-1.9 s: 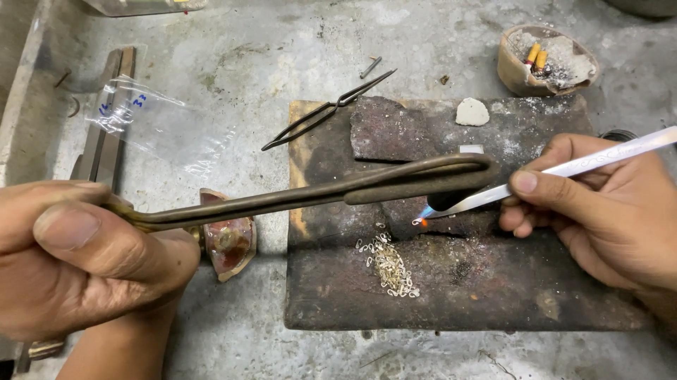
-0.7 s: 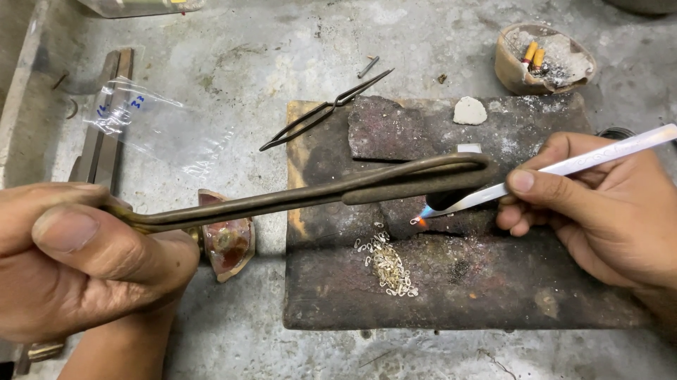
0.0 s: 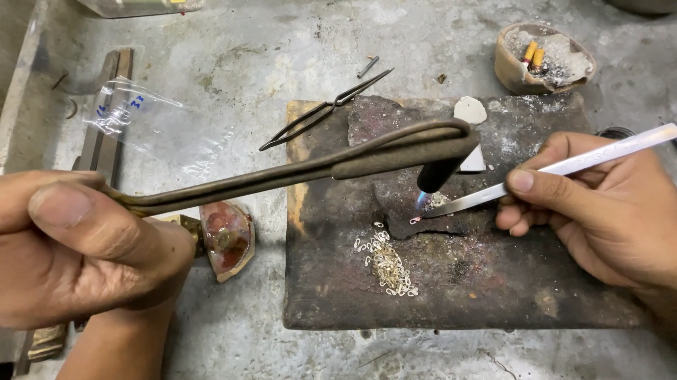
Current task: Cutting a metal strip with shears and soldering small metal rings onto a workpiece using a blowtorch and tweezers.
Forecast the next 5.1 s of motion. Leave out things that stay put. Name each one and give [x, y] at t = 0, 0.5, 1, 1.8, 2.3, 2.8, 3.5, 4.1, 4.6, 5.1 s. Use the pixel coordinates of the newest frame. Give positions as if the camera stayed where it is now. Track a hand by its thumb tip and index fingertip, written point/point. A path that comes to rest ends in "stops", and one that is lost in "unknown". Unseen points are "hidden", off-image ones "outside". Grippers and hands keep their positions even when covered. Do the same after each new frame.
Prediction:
brass gas blowtorch: [275, 178] [281, 191] [270, 170] [282, 197] [286, 199] [258, 139] [242, 121] [163, 73] [146, 67] [115, 23]
long silver tweezers: [553, 170] [553, 171] [554, 169] [553, 170] [553, 170] [553, 170] [553, 169] [503, 164] [467, 170] [538, 354]
small silver ring link: [415, 221] [415, 221] [415, 221] [415, 221] [415, 221] [415, 221] [415, 221] [360, 214] hidden hidden
left hand: [43, 191]/[90, 184] [54, 196]/[95, 197] [54, 175]/[98, 205] [61, 199]/[94, 200] [68, 199]/[107, 202] [38, 166]/[94, 193] [20, 155]/[81, 179] outside outside/[14, 132] outside
right hand: [516, 180]/[520, 186] [515, 180]/[522, 186] [516, 180]/[521, 186] [515, 180]/[523, 188] [514, 180]/[523, 188] [516, 180]/[521, 188] [516, 179]/[521, 186] [437, 181]/[456, 186] [411, 193]/[431, 180] outside

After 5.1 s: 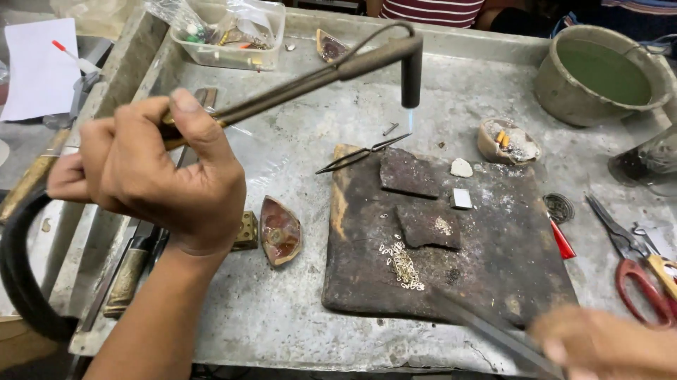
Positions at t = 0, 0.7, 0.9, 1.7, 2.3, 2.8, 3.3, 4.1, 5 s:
brass gas blowtorch: [294, 90] [317, 135] [311, 143] [315, 137] [317, 140] [332, 185] [344, 191] [323, 170] [325, 181]
long silver tweezers: [508, 341] [537, 223] [524, 229] [488, 237] [490, 242] [524, 208] [551, 223] [533, 213] [540, 208]
left hand: [174, 97]/[184, 121] [197, 141]/[203, 153] [199, 145]/[208, 164] [206, 134]/[210, 155] [207, 135]/[209, 155] [212, 169]/[222, 185] [243, 167]/[227, 212] [219, 153]/[222, 164] [223, 157]/[226, 175]
right hand: outside [509, 244]/[521, 222] [484, 246]/[501, 224] [453, 254]/[468, 230] [452, 261]/[462, 235] [509, 220]/[521, 204] [547, 226]/[560, 212] [516, 222]/[532, 207] [529, 214]/[542, 204]

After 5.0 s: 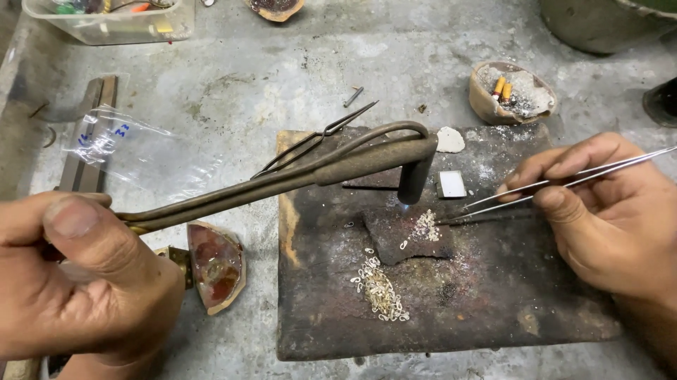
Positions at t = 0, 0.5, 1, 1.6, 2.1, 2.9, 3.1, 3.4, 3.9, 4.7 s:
brass gas blowtorch: [258, 189] [256, 184] [257, 183] [261, 177] [263, 174] [262, 173] [262, 175] [266, 215] [294, 272] [310, 255]
long silver tweezers: [559, 185] [559, 193] [569, 208] [526, 238] [524, 237] [526, 230] [527, 229] [526, 239] [538, 231] [554, 206]
left hand: [62, 198]/[102, 211] [58, 198]/[97, 207] [59, 198]/[95, 210] [61, 193]/[96, 212] [62, 191]/[93, 205] [57, 192]/[92, 201] [54, 192]/[92, 204] [65, 225]/[70, 274] [105, 263]/[117, 295] [157, 264]/[128, 264]
right hand: [543, 194]/[560, 177] [548, 205]/[562, 186] [561, 220]/[570, 198] [502, 257]/[518, 232] [495, 255]/[515, 236] [495, 250]/[515, 230] [493, 253]/[511, 229] [494, 258]/[517, 238] [494, 254]/[514, 234] [525, 221]/[544, 201]

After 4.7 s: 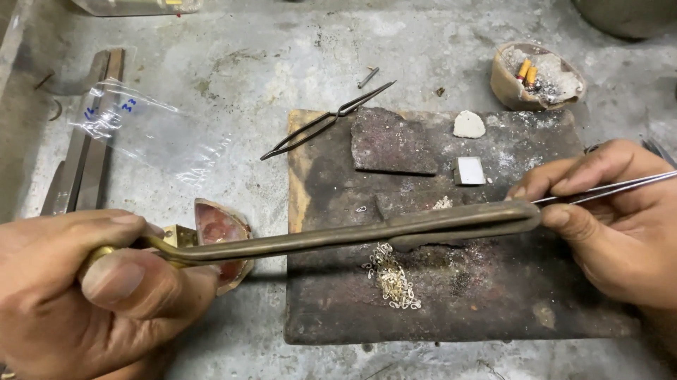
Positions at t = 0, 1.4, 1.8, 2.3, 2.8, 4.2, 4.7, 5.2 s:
brass gas blowtorch: [323, 239] [305, 209] [254, 148] [257, 147] [320, 226] hidden hidden [312, 234]
long silver tweezers: [582, 196] [596, 195] [597, 196] [596, 197] [598, 183] [575, 166] stops
left hand: [166, 241]/[136, 241] [83, 213]/[134, 213] [32, 175]/[92, 180] [36, 173]/[93, 185] [132, 220]/[164, 248] unknown
right hand: [549, 212]/[571, 191] [594, 213]/[593, 181] [568, 220]/[563, 204] [567, 218]/[563, 205] [556, 206]/[568, 181] [539, 169]/[534, 176] [532, 170]/[526, 177] [536, 169]/[535, 179]

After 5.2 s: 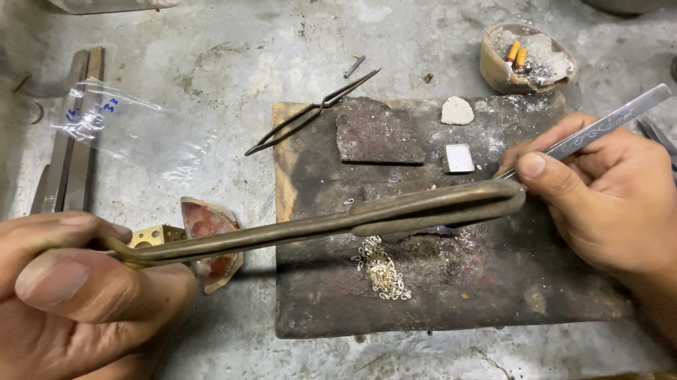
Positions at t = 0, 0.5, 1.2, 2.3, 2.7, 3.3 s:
left hand: [55, 239]/[79, 229] [68, 229]/[79, 226] [61, 231]/[82, 224] unknown

